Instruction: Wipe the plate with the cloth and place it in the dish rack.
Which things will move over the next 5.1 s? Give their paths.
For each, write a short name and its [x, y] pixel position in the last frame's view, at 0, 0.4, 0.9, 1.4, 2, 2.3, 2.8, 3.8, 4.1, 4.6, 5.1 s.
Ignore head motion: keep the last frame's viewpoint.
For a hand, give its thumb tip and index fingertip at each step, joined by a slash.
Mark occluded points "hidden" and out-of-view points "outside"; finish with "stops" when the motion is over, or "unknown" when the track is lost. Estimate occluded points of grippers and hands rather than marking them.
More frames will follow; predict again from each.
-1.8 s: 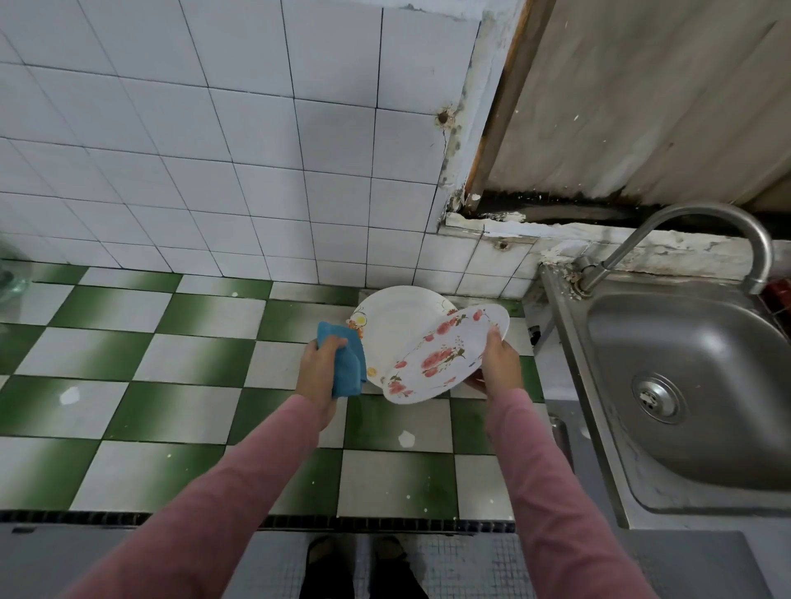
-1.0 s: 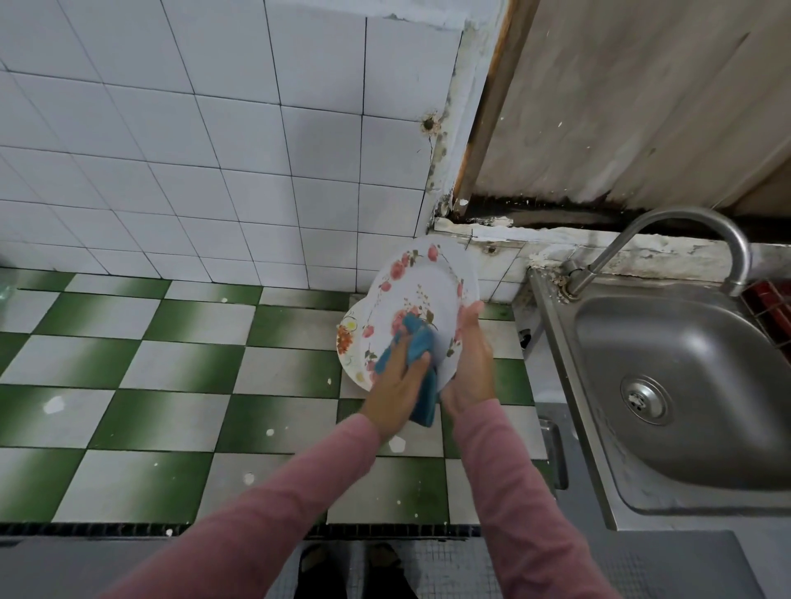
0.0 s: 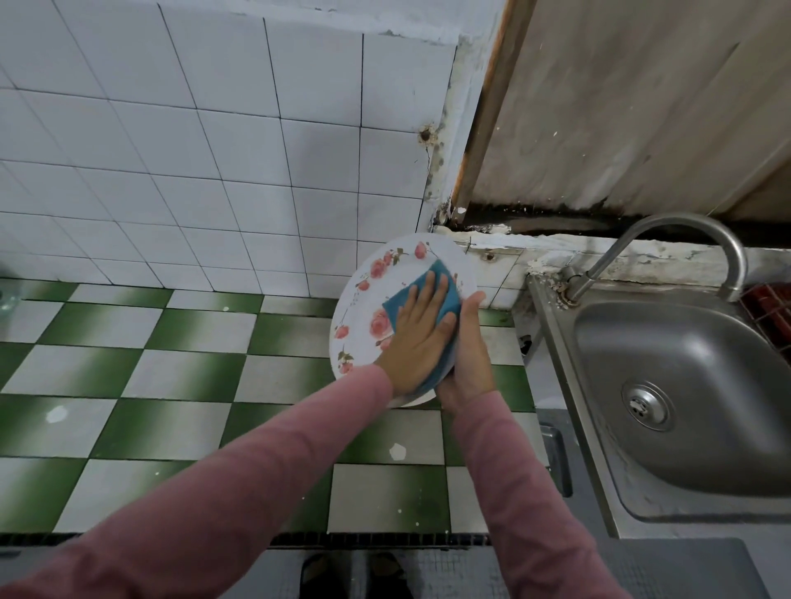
blue cloth: [426, 309] [423, 301] [387, 272] [357, 318] [389, 265] [369, 298] [390, 309] [346, 299] [361, 269] [389, 276] [365, 270]
white plate with pink roses: [403, 319] [390, 318] [367, 331] [406, 305] [384, 310] [420, 293] [413, 269] [395, 296] [386, 310] [380, 313] [383, 328]
left hand: [447, 311]/[436, 274] [441, 301]/[432, 261] [419, 275]/[405, 238] [386, 343]/[375, 302] [418, 286]/[413, 243] [400, 316]/[387, 274] [406, 317]/[404, 290] [357, 279]/[351, 264] [384, 259]/[360, 232] [419, 304]/[409, 255] [391, 262]/[378, 238]
right hand: [470, 293]/[433, 291] [466, 287]/[425, 287] [457, 294]/[410, 290] [493, 281]/[442, 277] [482, 287]/[427, 277] [507, 277]/[453, 268] [458, 209]/[436, 234] [459, 281]/[446, 275] [431, 279]/[411, 274] [435, 277]/[410, 279] [440, 291]/[424, 312]

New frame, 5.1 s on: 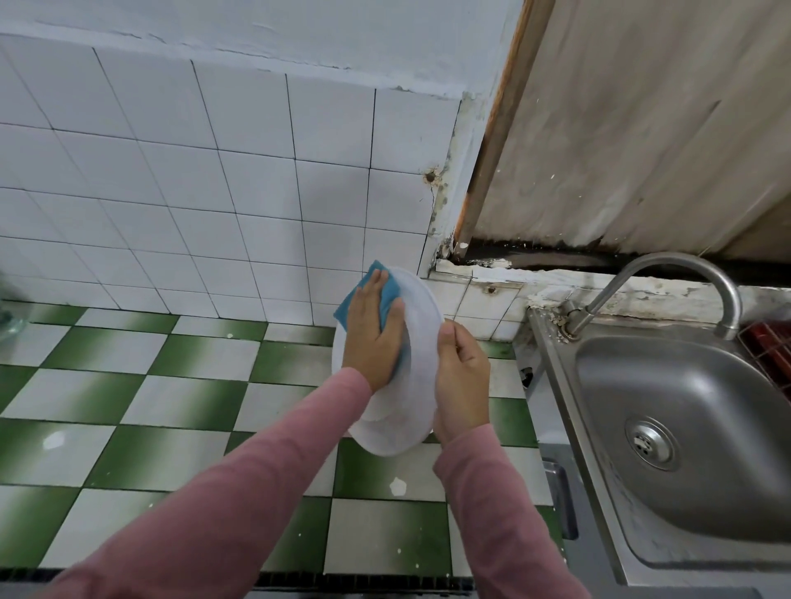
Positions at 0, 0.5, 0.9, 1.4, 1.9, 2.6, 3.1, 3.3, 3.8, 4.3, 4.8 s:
blue cloth: [371, 303] [378, 357] [375, 315] [392, 370] [344, 352] [422, 376] outside outside outside outside outside
white plate with pink roses: [388, 361] [417, 329] [356, 380] [381, 361] [394, 352] [526, 391] outside outside outside outside outside
left hand: [397, 295]/[384, 272] [402, 376]/[395, 335] [404, 328]/[399, 293] [409, 431]/[417, 365] [368, 346]/[367, 329] [452, 351]/[453, 349] outside outside outside outside outside
right hand: [444, 325]/[428, 346] [479, 327]/[468, 314] [431, 347]/[408, 340] [449, 345]/[433, 337] [442, 315]/[432, 312] [582, 440]/[581, 423] outside outside outside outside outside

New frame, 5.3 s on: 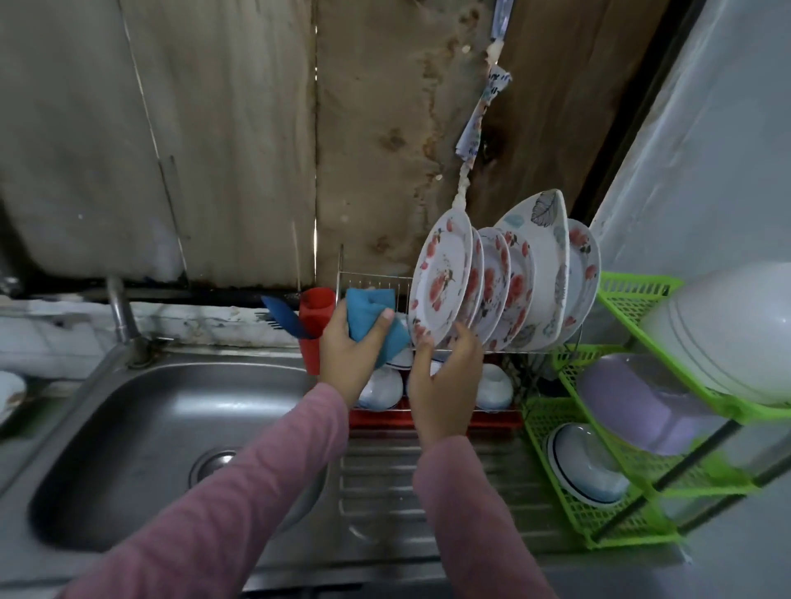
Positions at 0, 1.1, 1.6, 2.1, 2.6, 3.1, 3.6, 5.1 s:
blue cloth: [374, 321] outside outside outside outside outside outside outside
white plate with orange flowers: [7, 395] [7, 395] [7, 395] [7, 395] outside [0, 446] outside outside
left hand: [388, 311]/[376, 298] outside outside outside outside outside outside outside
right hand: [428, 335]/[448, 321] outside outside outside outside outside outside outside

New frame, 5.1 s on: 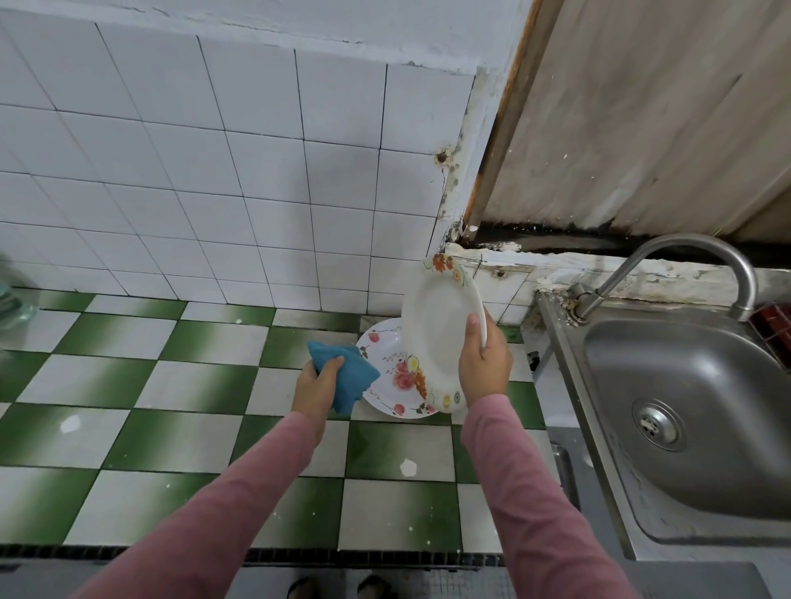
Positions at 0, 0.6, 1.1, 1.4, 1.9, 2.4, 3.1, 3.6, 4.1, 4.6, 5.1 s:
blue cloth: [345, 373] [447, 346] [451, 328] [431, 284] [455, 295] [439, 275] [431, 346] [385, 339] [411, 330] [329, 306] [432, 305]
white plate with orange flowers: [442, 333] [424, 328] [444, 310] [417, 326] [418, 316] [394, 325] [422, 321] [436, 323] [444, 295] [427, 324] [418, 321]
left hand: [341, 357]/[333, 355] [457, 346]/[452, 331] [476, 332]/[449, 299] [457, 283]/[432, 245] [479, 297]/[456, 254] [461, 286]/[450, 235] [463, 362]/[451, 312] [411, 351]/[402, 308] [422, 340]/[430, 295] [358, 306]/[346, 302] [448, 300]/[437, 264]
right hand: [476, 312]/[469, 307] [475, 305]/[453, 308] [509, 286]/[476, 285] [493, 297]/[456, 292] [496, 285]/[452, 281] [483, 295]/[441, 286] [506, 303]/[450, 292] [518, 311]/[466, 297] [498, 266]/[472, 267] [510, 339]/[490, 328] [464, 300]/[436, 291]

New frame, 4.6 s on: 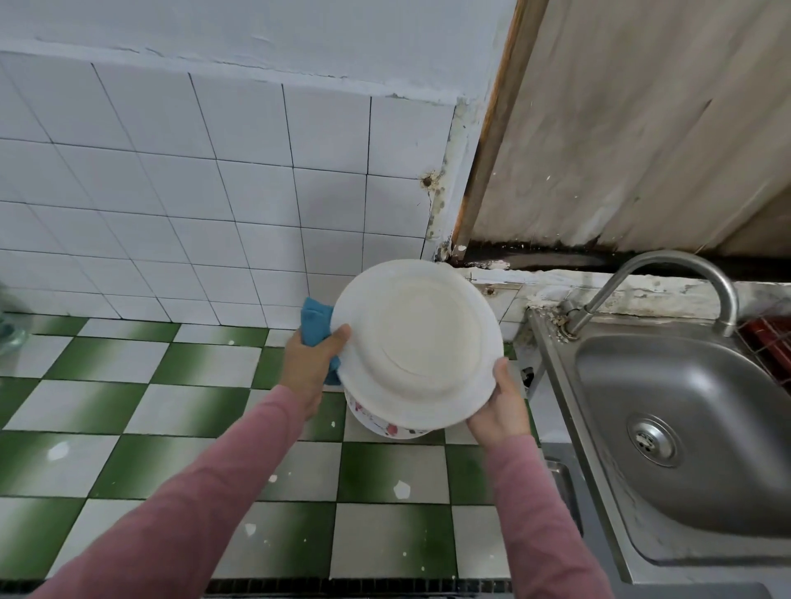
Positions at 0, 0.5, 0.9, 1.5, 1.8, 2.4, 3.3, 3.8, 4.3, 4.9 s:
blue cloth: [318, 329] [418, 327] [418, 331] [398, 318] [370, 310] [418, 340] [391, 349] [389, 323] [316, 324] [372, 346]
white plate with orange flowers: [417, 343] [407, 342] [397, 351] [380, 366] [388, 368] [408, 336] [425, 324] [416, 296] [399, 334] [378, 346]
left hand: [347, 328]/[335, 324] [432, 322]/[423, 286] [442, 334]/[432, 309] [411, 303]/[400, 282] [369, 292]/[376, 303] [430, 333]/[427, 294] [385, 328]/[372, 308] [400, 333]/[392, 286] [340, 319]/[329, 314] [405, 347]/[369, 312]
right hand: [498, 358]/[479, 347] [449, 321]/[423, 313] [455, 318]/[425, 314] [438, 325]/[414, 316] [432, 320]/[410, 313] [456, 305]/[433, 301] [469, 302]/[435, 303] [450, 268]/[433, 272] [470, 336]/[438, 340] [439, 323]/[410, 336]

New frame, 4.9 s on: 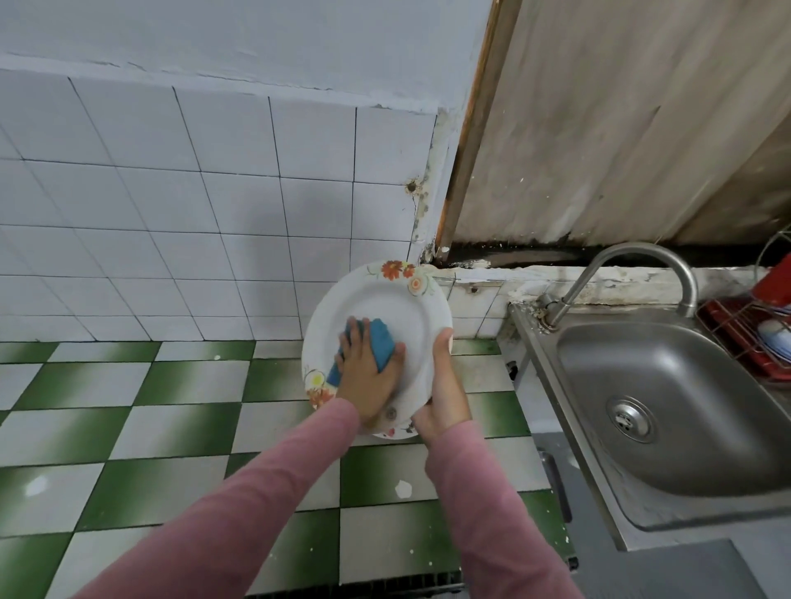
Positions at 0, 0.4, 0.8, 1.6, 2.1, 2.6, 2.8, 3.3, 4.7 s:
blue cloth: [370, 348] [364, 349] [387, 372] outside outside outside outside outside outside
white plate with orange flowers: [377, 347] [350, 367] [424, 366] outside outside outside outside outside outside
left hand: [402, 347]/[364, 316] [390, 342]/[372, 299] [408, 373]/[405, 332] outside outside outside outside outside outside
right hand: [437, 321]/[405, 336] [437, 350]/[394, 343] [506, 361]/[463, 350] outside outside outside outside outside outside

